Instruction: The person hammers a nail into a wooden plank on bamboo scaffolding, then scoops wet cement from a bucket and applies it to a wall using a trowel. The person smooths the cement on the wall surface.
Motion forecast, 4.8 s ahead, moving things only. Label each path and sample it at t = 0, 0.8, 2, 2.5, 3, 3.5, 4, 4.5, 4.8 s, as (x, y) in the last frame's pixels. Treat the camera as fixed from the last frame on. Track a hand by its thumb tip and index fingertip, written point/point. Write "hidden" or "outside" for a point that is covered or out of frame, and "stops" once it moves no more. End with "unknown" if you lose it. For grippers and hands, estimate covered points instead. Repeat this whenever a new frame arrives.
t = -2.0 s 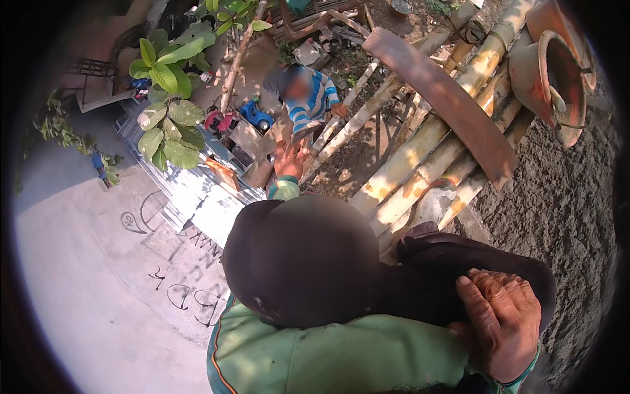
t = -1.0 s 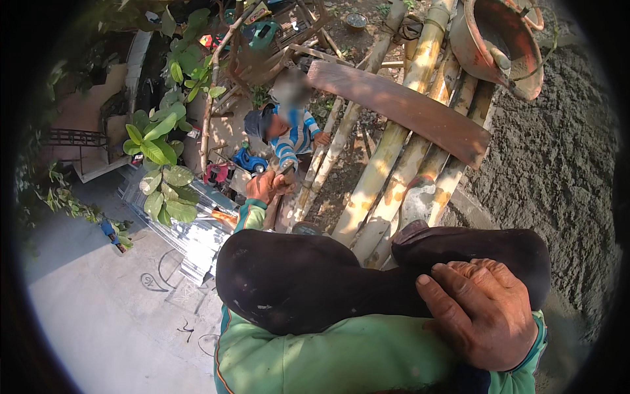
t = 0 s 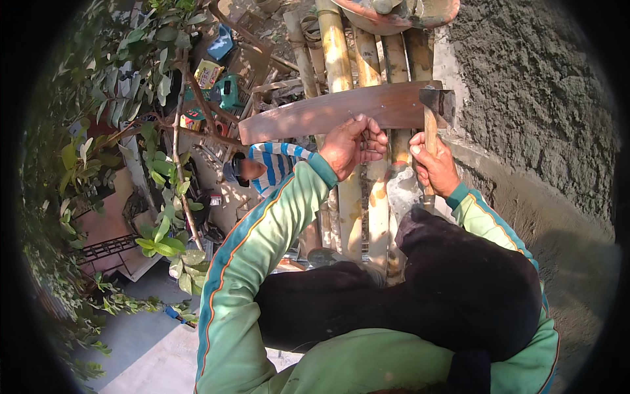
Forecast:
hatchet with wooden handle: (431, 116) (424, 105) (407, 105) (403, 109) (411, 106) (430, 101) (408, 109) (463, 121) (447, 94)
left hand: (363, 114)/(375, 129) (369, 115)/(369, 109) stops
right hand: (414, 148)/(413, 145) (410, 125)/(411, 118) (412, 131)/(418, 121) (411, 135)/(416, 126) (418, 131)/(425, 126) (426, 126)/(430, 125) (409, 133)/(417, 125) (423, 130)/(428, 122) (431, 116)/(436, 113)

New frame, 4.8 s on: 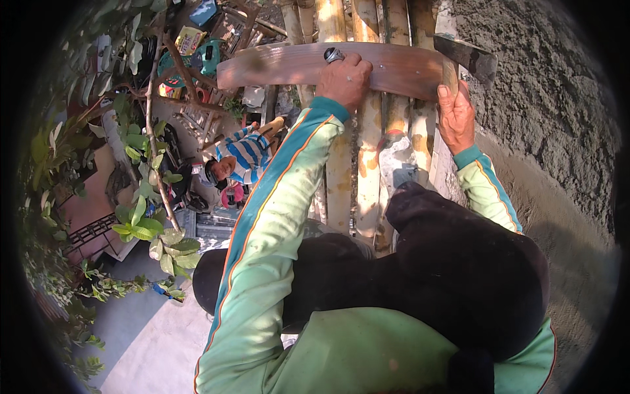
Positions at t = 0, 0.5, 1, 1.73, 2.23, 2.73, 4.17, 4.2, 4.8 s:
hatchet with wooden handle: (457, 67) (463, 65) (445, 64) (405, 76) (475, 82) (459, 65) (483, 67) (485, 68) (477, 59)
metal nail: (379, 69) (377, 68) (375, 68) (376, 68) (377, 68) (376, 64) (355, 42) (352, 42) (338, 60)
left hand: (364, 77)/(368, 70) (374, 67)/(380, 58) (369, 70)/(365, 67) (369, 68)/(367, 66) (370, 67)/(367, 65) (368, 65)/(365, 63) (351, 49)/(345, 46) (348, 48)/(342, 46) (331, 66)/(332, 60)
right hand: (437, 88)/(441, 85) (443, 84)/(452, 81) (431, 90)/(436, 86) (407, 103)/(418, 98) (438, 99)/(443, 88) (440, 87)/(441, 87) (456, 79)/(462, 83) (458, 79)/(465, 82) (445, 71)/(455, 73)

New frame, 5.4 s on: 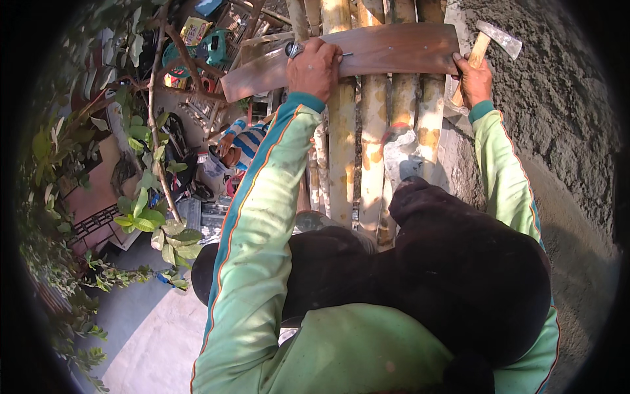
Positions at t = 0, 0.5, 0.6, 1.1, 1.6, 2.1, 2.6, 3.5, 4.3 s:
hatchet with wooden handle: (486, 45) (487, 41) (491, 43) (405, 53) (384, 54) (422, 54) (419, 43) (385, 57) (444, 48)
right hand: (455, 54)/(463, 55) (458, 53)/(467, 56) (462, 55)/(478, 58) (403, 83)/(413, 77) (388, 84)/(398, 72) (400, 82)/(412, 60) (412, 70)/(421, 65) (389, 83)/(396, 66) (427, 73)/(433, 67)

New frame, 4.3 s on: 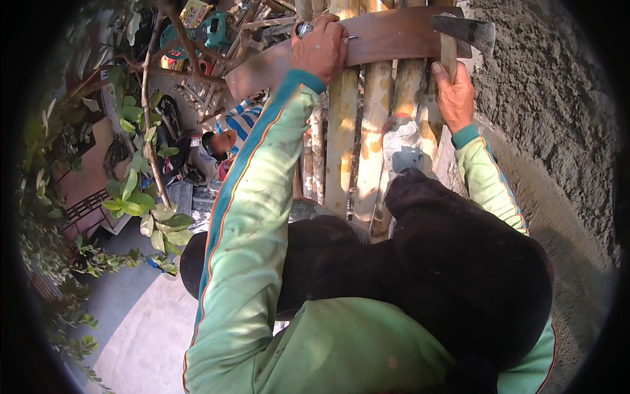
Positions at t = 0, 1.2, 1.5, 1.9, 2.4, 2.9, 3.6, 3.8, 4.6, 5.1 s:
hatchet with wooden handle: (454, 42) (506, 58) (487, 82) (411, 133) (414, 123) (415, 123) (407, 124) (409, 122) (395, 48) (448, 38)
tapered brown wooden plank: (346, 41) (343, 76) (345, 75) (346, 75) (348, 73) (354, 70) (383, 57) (375, 52) (334, 37) (381, 38)
left hand: (346, 38)/(341, 32) (367, 39)/(357, 32) (371, 48)/(365, 39) (370, 52)/(365, 43) (374, 50)/(368, 42) (371, 52)/(372, 42) (345, 52)/(339, 50) (342, 51)/(338, 48) (309, 45)/(305, 45) (313, 47)/(309, 47)
right hand: (434, 66)/(441, 61) (482, 52)/(487, 54) (463, 93)/(468, 97) (409, 159)/(417, 152) (410, 150)/(416, 142) (410, 150)/(414, 140) (405, 150)/(409, 142) (406, 149)/(412, 146) (379, 90)/(390, 81) (444, 76)/(451, 65)

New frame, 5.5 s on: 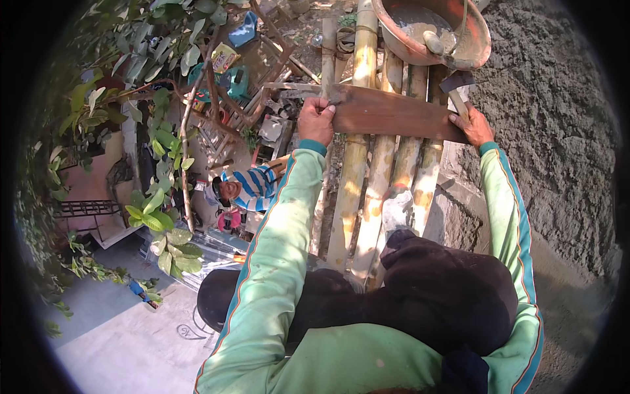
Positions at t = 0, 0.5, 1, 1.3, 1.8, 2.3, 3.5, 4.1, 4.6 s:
hatchet with wooden handle: (457, 92) (437, 122) (418, 134) (416, 134) (419, 133) (417, 131) (403, 131) (394, 136) (416, 133)
tapered brown wooden plank: (399, 114) (415, 129) (421, 134) (417, 132) (414, 130) stops
left hand: (332, 107)/(325, 104) (348, 125)/(341, 122) (348, 122)/(341, 120) (344, 119)/(336, 116) (352, 128)/(347, 124) (367, 136)/(365, 132) stops
right hand: (451, 116)/(460, 110) (433, 147)/(442, 143) (420, 157)/(427, 152) (417, 158)/(428, 156) (420, 156)/(430, 153) (418, 155)/(430, 152) (406, 156)/(413, 143) (402, 157)/(409, 147) (413, 152)/(422, 142)

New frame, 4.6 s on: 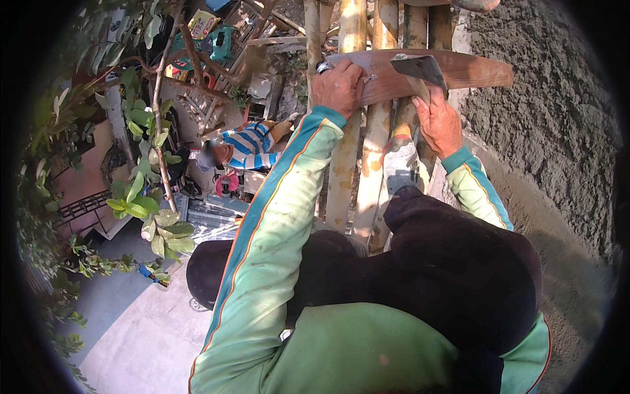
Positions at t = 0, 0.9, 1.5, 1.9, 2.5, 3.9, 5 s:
hatchet with wooden handle: (418, 78) (394, 79) (404, 72) (426, 78) (392, 81) (394, 83) (411, 80)
right hand: (416, 99)/(426, 88) (401, 104)/(412, 99) (409, 103)/(415, 94) (419, 102)/(426, 90) (401, 106)/(410, 98) (401, 108)/(411, 99) (409, 102)/(418, 95)

